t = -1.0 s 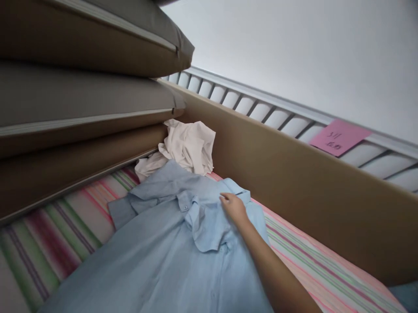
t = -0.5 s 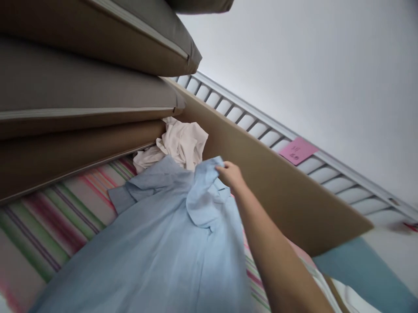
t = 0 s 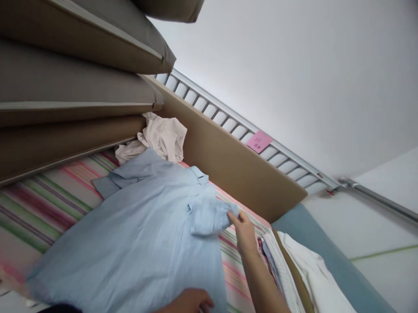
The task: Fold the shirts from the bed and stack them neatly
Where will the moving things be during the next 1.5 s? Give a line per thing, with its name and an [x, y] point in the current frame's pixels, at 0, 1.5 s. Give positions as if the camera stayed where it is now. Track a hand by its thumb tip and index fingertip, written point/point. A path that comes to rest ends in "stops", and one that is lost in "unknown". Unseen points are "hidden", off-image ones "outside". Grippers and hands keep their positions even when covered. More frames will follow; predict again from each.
light blue collared shirt: [147, 239] [153, 251]
left hand: outside/[212, 308] [194, 264]/[198, 243]
right hand: [229, 210]/[229, 209] [213, 291]/[211, 280]

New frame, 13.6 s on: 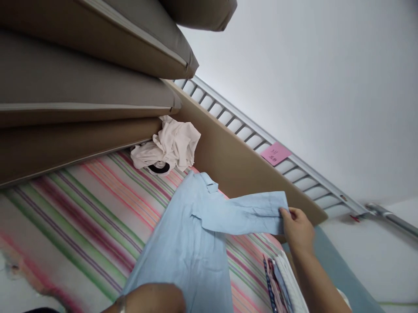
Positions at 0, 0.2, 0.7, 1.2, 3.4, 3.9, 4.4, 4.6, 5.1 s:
light blue collared shirt: [189, 248] [192, 245] [196, 248] [194, 250] outside outside [221, 292] [204, 265] [205, 266]
right hand: [284, 207]/[284, 209] [258, 230]/[257, 226] [195, 290]/[190, 287] [183, 300]/[181, 298] outside unknown

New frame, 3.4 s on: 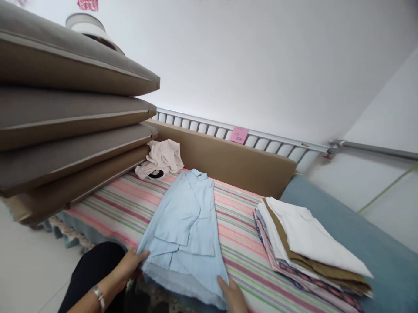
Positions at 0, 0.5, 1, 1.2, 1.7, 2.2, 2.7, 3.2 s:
light blue collared shirt: [185, 230] [191, 253] [194, 214] [191, 213] [191, 213] [192, 213] [204, 232] [205, 235]
left hand: [154, 249]/[149, 255] [148, 293]/outside [169, 210]/[168, 211] [172, 203]/[173, 204] [182, 245]/[188, 228] [163, 233]/[172, 229] [211, 289]/[212, 270] [209, 250]/[211, 235]

